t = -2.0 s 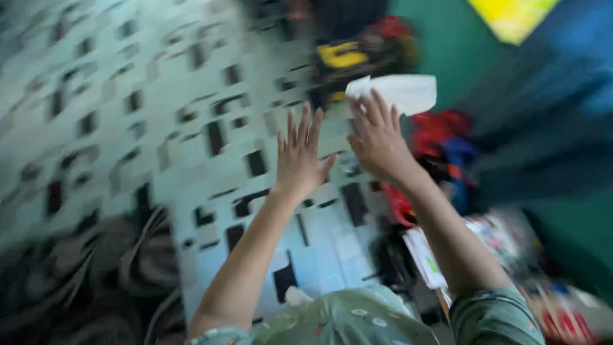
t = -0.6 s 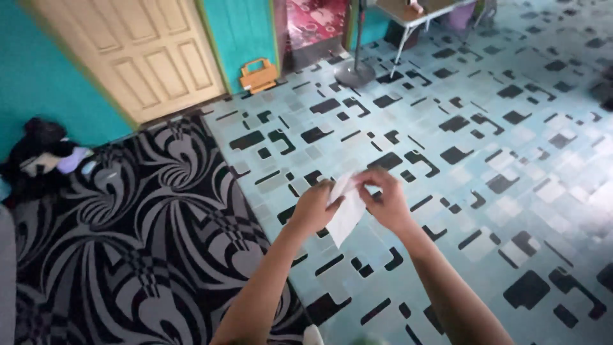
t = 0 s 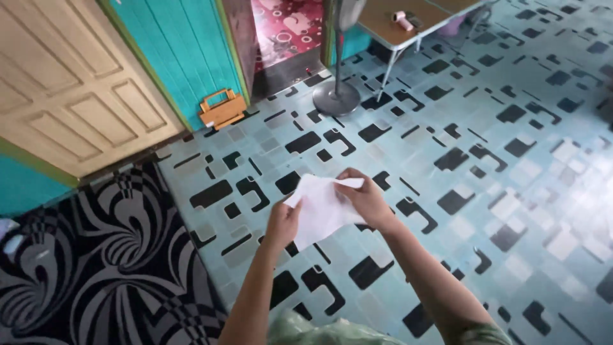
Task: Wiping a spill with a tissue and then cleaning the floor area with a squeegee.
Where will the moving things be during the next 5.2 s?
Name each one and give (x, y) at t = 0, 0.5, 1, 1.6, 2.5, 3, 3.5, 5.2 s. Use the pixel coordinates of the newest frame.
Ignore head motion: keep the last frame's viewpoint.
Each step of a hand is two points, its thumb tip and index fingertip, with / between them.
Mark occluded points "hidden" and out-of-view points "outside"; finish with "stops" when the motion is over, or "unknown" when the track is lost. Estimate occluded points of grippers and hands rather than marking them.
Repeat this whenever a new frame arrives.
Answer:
white tissue: (323, 208) (268, 79) (278, 16) outside outside outside outside outside
left hand: (304, 199)/(305, 195) (243, 66)/(244, 65) (253, 0)/(257, 4) outside outside outside outside outside
right hand: (336, 184)/(338, 181) (286, 57)/(283, 61) (293, 5)/(289, 8) outside outside outside outside unknown

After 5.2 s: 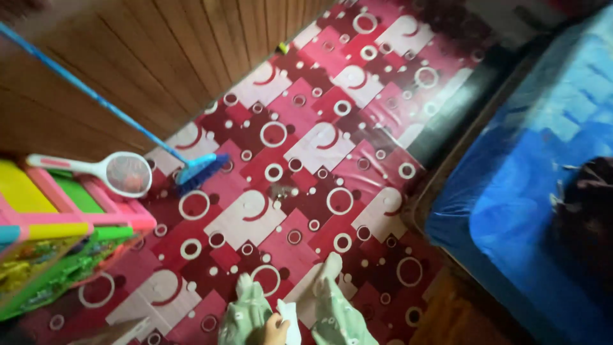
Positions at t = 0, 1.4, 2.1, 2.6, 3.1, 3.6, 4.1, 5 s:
white tissue: (289, 321) (274, 174) (279, 175) (303, 170) (363, 193) (284, 171) (334, 150) (312, 152)
left hand: (290, 319)/(286, 315) (267, 172)/(263, 162) (278, 168)/(278, 168) (279, 166)/(281, 164) (245, 180)/(244, 176) (241, 179)/(237, 174) (237, 195)/(231, 174) (195, 152)/(192, 142)

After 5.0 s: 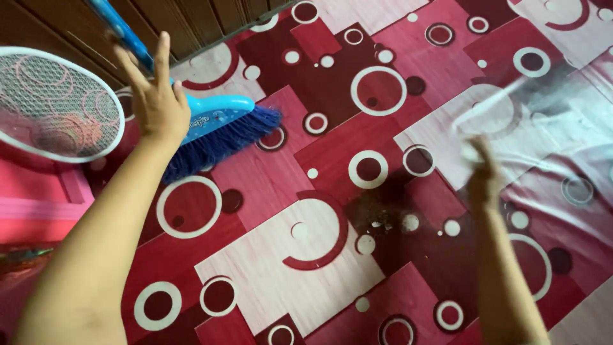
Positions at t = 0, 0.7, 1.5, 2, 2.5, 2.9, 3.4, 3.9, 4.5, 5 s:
white tissue: (470, 152) (361, 194) (342, 216) (338, 206) (284, 187) (328, 212) (363, 202) (365, 223) (384, 238) (515, 287)
left hand: (178, 85)/(161, 40) (165, 85)/(119, 30) (283, 127)/(280, 87) (282, 140)/(283, 105) (292, 145)/(294, 115) (289, 146)/(291, 118) (314, 170)/(316, 140) (308, 180)/(315, 152) (315, 178)/(296, 159) (315, 176)/(296, 157)
right hand: (475, 167)/(466, 146) (381, 188)/(371, 178) (333, 222)/(332, 199) (340, 223)/(329, 197) (289, 200)/(283, 178) (337, 228)/(330, 211) (368, 229)/(353, 202) (373, 241)/(353, 219) (392, 258)/(378, 237) (493, 278)/(513, 276)

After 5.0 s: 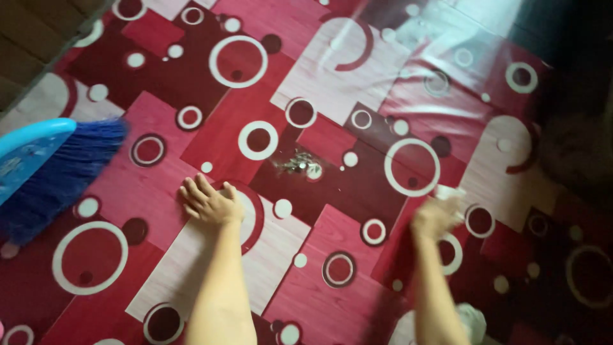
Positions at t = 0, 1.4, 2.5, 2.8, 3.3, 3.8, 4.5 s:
white tissue: (449, 200) (516, 180) (313, 125) (369, 106) (384, 100) (342, 67) (297, 88)
left hand: (229, 183)/(199, 174) (228, 182)/(199, 171) (225, 180)/(198, 167) (231, 177)/(206, 161) (227, 171)/(199, 156) stops
right hand: (430, 200)/(444, 191) (484, 166)/(505, 160) (323, 138)/(321, 119) (370, 119)/(367, 119) (377, 104)/(388, 92) (328, 81)/(331, 69) (303, 102)/(290, 93)

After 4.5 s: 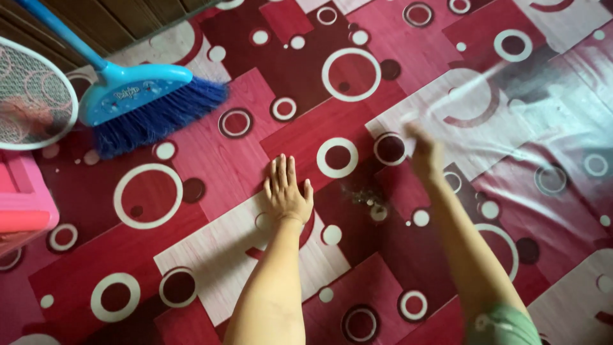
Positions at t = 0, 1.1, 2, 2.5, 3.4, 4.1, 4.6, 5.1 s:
white tissue: (411, 129) (433, 108) (560, 174) (549, 289) (460, 289) (419, 243) outside (295, 289)
left hand: (307, 182)/(289, 157) (313, 183)/(297, 158) (317, 185)/(300, 159) (317, 183)/(301, 159) (316, 186)/(300, 161) (312, 184)/(294, 160) (287, 186)/(269, 162) (285, 187)/(266, 163)
right hand: (410, 145)/(401, 131) (410, 121)/(420, 106) (524, 163)/(551, 157) (512, 268)/(533, 268) (431, 303)/(467, 288) (388, 265)/(410, 244) outside (310, 308)/(294, 293)

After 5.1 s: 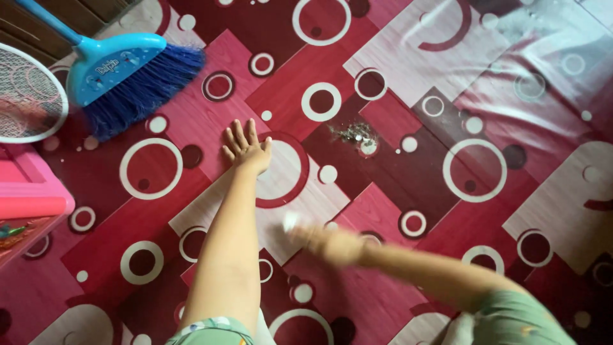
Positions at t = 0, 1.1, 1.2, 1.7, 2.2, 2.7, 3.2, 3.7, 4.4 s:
white tissue: (293, 224) (337, 130) (334, 134) (345, 116) (345, 121) (444, 130) (437, 104) (374, 88) (415, 123)
right hand: (310, 238)/(293, 229) (324, 167)/(328, 138) (328, 171)/(327, 143) (325, 156)/(333, 126) (349, 158)/(353, 128) (423, 145)/(446, 128) (441, 109)/(457, 90) (385, 98)/(380, 94) (418, 133)/(418, 124)

